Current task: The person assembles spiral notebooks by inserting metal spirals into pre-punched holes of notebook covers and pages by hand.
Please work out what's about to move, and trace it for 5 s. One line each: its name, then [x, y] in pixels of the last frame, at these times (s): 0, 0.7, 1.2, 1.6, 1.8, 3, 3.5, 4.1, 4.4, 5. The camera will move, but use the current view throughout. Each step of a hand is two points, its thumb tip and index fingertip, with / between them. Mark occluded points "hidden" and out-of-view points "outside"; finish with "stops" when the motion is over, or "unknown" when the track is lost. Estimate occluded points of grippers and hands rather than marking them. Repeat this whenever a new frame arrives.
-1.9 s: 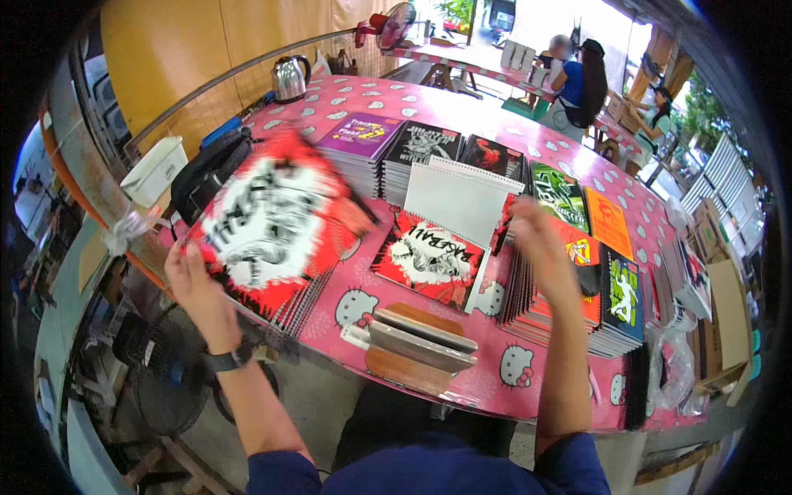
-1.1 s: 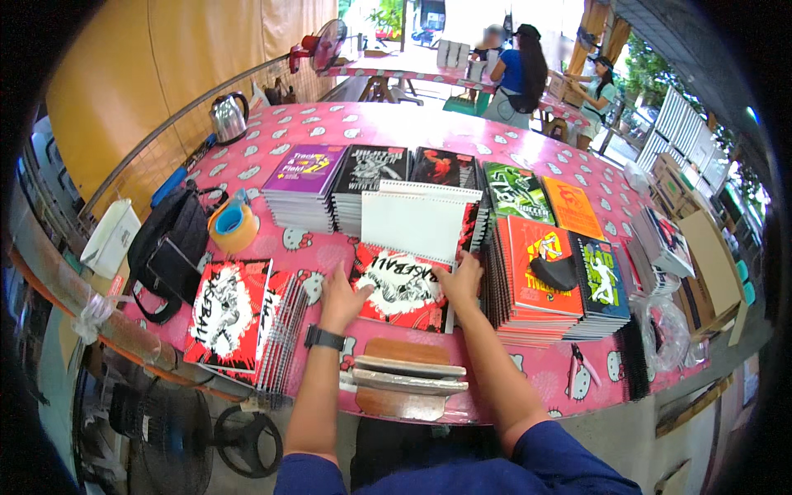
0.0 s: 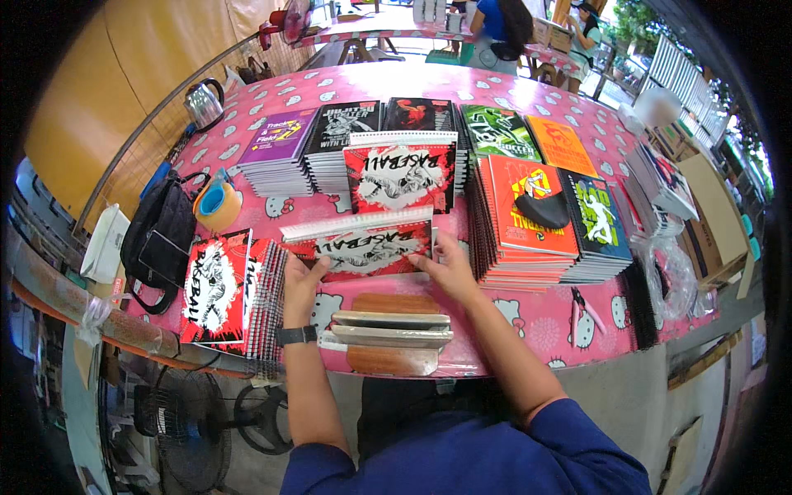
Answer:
red Baseball notebook: [361, 245] [408, 312] [381, 311] [403, 313] [388, 313] [397, 313] [394, 311] stops
black curved rubber pad: [542, 210] [542, 210] [542, 210] [542, 210] [542, 210] [538, 205] [495, 237] [485, 292] [482, 321] [454, 313]
black spiral coil: hidden hidden hidden hidden [584, 338] [495, 325] [508, 331] [503, 336] [504, 352] [508, 344]
left hand: [329, 257]/[315, 234] [350, 324]/[333, 291] [328, 283]/[317, 261] [352, 302]/[305, 263] [470, 350]/[454, 301] [478, 335]/[472, 319] [470, 336]/[465, 323] [449, 335]/[435, 299] [435, 330]/[417, 289] [420, 322]/[393, 264]
right hand: [410, 255]/[417, 239] [457, 339]/[455, 321] [617, 285]/[622, 285] [664, 275]/[666, 267] [576, 311]/[562, 290] [527, 212]/[556, 190] [490, 255]/[505, 206] [521, 299]/[471, 293] [495, 339]/[468, 320] [482, 324]/[446, 311]

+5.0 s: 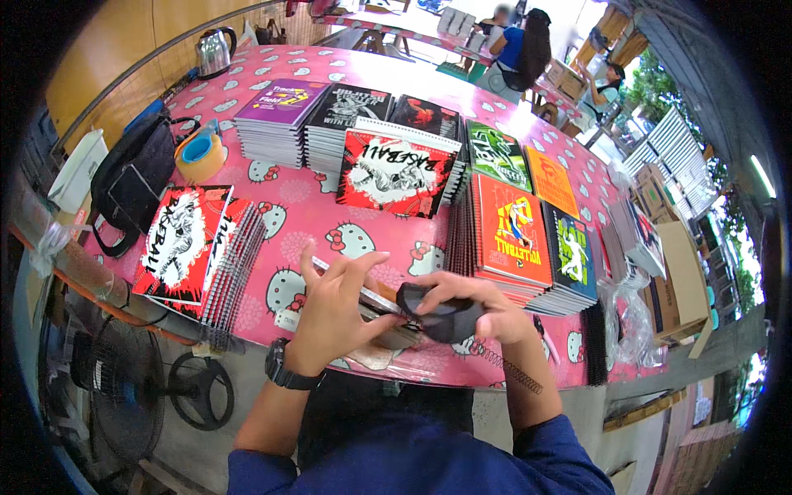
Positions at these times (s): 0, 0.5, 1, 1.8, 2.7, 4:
red Baseball notebook: [371, 298] [373, 300] [376, 300] [383, 302] [410, 321] [172, 240]
black curved rubber pad: [441, 314] [414, 294] [407, 286] [384, 251] hidden hidden
black spiral coil: [485, 355] [456, 342] [443, 332] [406, 308] [427, 312] [219, 251]
left hand: [394, 319]/[383, 254] [392, 314]/[376, 249] [341, 276]/[323, 236] [328, 262]/[320, 236] [367, 268]/[365, 250] [120, 257]/[121, 251]
right hand: [469, 330]/[430, 311] [418, 306]/[402, 288] [450, 280]/[404, 272] [384, 263]/[369, 250] [394, 282]/[395, 249] [224, 170]/[228, 163]

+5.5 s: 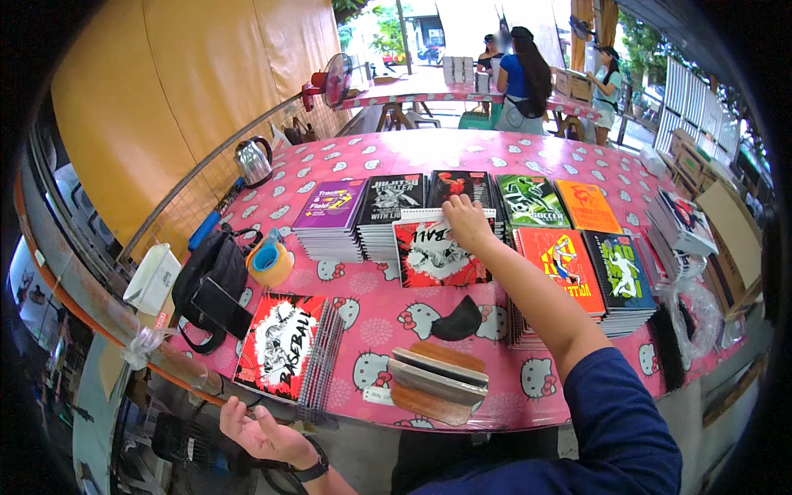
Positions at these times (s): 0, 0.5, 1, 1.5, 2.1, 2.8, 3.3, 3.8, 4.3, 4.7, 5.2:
red Baseball notebook: [443, 251] [438, 318] [446, 338] [465, 366] [445, 367] [431, 369] [437, 362] [441, 359] [432, 372] stops
black curved rubber pad: [458, 322] [458, 322] [458, 322] [458, 322] [458, 322] [458, 322] [458, 322] [458, 322] [458, 322] [446, 325] [495, 357]
black spiral coil: hidden hidden hidden hidden hidden hidden [660, 352] [526, 372] [522, 398] [516, 394] [530, 411]
left hand: [255, 409]/[238, 404] [388, 317]/[366, 286] [384, 339]/[373, 311] [359, 350]/[364, 319] [349, 336]/[358, 322] [497, 388]/[491, 361] [498, 382]/[496, 357] [483, 382]/[487, 368] [489, 397]/[492, 387] [494, 387]/[489, 378] [493, 397]/[489, 375]
right hand: [453, 234]/[449, 209] [479, 301]/[488, 275] [492, 381]/[501, 372] [460, 416]/[494, 355] [652, 348]/[659, 342] [662, 344]/[665, 339] [666, 318]/[670, 299] [519, 379]/[514, 364] [491, 362]/[486, 337] [441, 339]/[451, 305] [516, 351]/[480, 347]

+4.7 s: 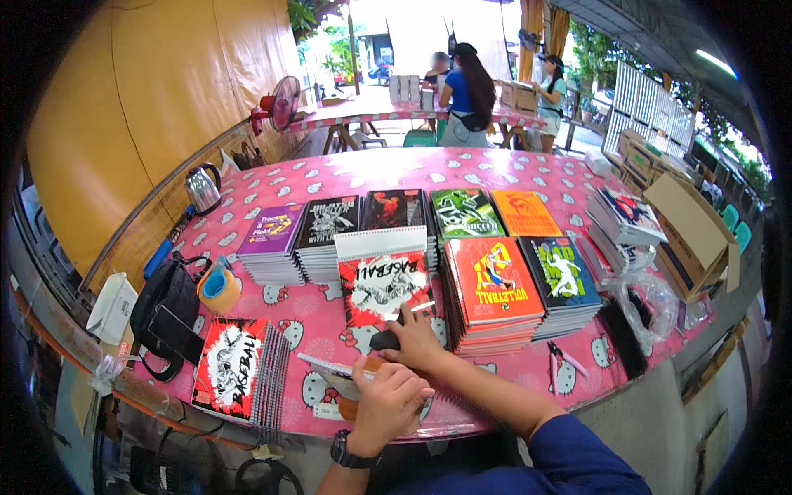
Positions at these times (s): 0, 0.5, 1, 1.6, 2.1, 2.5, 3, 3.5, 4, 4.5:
red Baseball notebook: [359, 381] [364, 382] [370, 383] [368, 381] [379, 374] [376, 375] [393, 371] [404, 373] [402, 376] [428, 378]
black curved rubber pad: [387, 340] [433, 366] [439, 371] [423, 378] [403, 360] [399, 370] [370, 351] [362, 341] [352, 342] [495, 281]
black spiral coil: [455, 400] [475, 416] [472, 402] [479, 400] [482, 389] [474, 386] [458, 376] [432, 364] [418, 366] [443, 370]
left hand: [433, 394]/[426, 386] [433, 404]/[426, 383] [401, 399]/[392, 367] [383, 388]/[366, 357] [378, 384]/[362, 351] [375, 387]/[357, 350] [331, 364]/[318, 341] [329, 360]/[320, 340] [326, 360]/[318, 338] [374, 365]/[367, 346]
right hand: [384, 354]/[391, 320] [453, 359]/[419, 358] [453, 389]/[433, 378] [434, 375]/[417, 367] [412, 371]/[401, 361] [403, 369]/[391, 356] [389, 357]/[373, 351] [369, 343]/[358, 340] [348, 337]/[340, 341] [499, 279]/[513, 261]

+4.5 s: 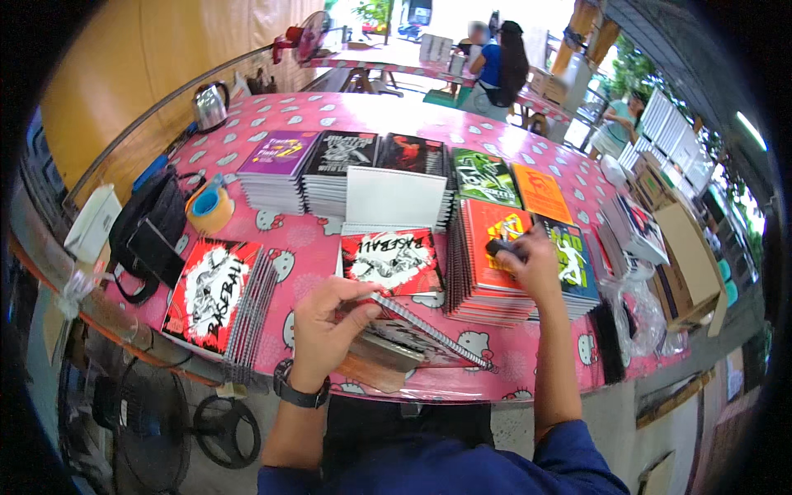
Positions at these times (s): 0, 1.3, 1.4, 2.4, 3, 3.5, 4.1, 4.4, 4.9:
red Baseball notebook: [421, 335] [203, 291] stops
red Baseball notebook: [391, 261] [391, 261] [391, 261] [391, 261] [385, 266] [371, 238] [394, 295] [403, 318] [362, 305]
black spiral coil: [433, 330] [238, 301] stops
left hand: [376, 310]/[374, 288] [142, 330]/[135, 324] [150, 332]/[144, 326] [337, 264]/[318, 240] [350, 244]/[336, 221] [333, 218]/[321, 205] [340, 278]/[331, 249] [349, 308]/[344, 281] [304, 295]/[304, 266]
right hand: [511, 249]/[528, 235] [355, 264]/[351, 253] [323, 258]/[321, 251] [398, 188]/[391, 176] [401, 198]/[395, 189] [387, 223]/[382, 210] [440, 342]/[442, 320] [428, 370]/[429, 353] [402, 333]/[420, 297]

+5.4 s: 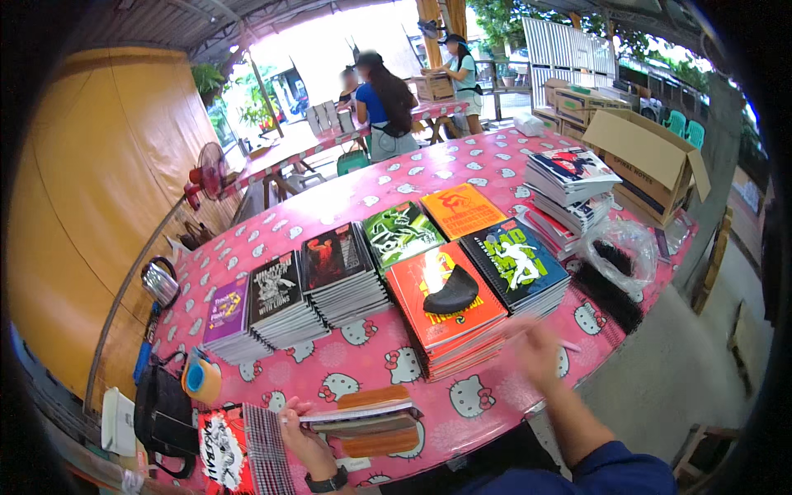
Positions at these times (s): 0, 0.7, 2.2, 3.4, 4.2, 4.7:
red Baseball notebook: [356, 415] [313, 433] [347, 413] [351, 413] [344, 415] [351, 415]
black curved rubber pad: [452, 292] [452, 292] [452, 292] [454, 291] [424, 388] [413, 395]
black spiral coil: hidden hidden [443, 397] [471, 398] [468, 413] [461, 410]
left hand: [292, 407]/[293, 401] [300, 344]/[208, 280] [409, 413]/[404, 408] [416, 415]/[411, 409] [411, 413]/[404, 408] [392, 420]/[373, 400]
right hand: [514, 341]/[510, 336] [609, 300]/[613, 280] [434, 405]/[422, 394] [454, 311]/[464, 270] [445, 374]/[411, 384] [437, 388]/[415, 390]

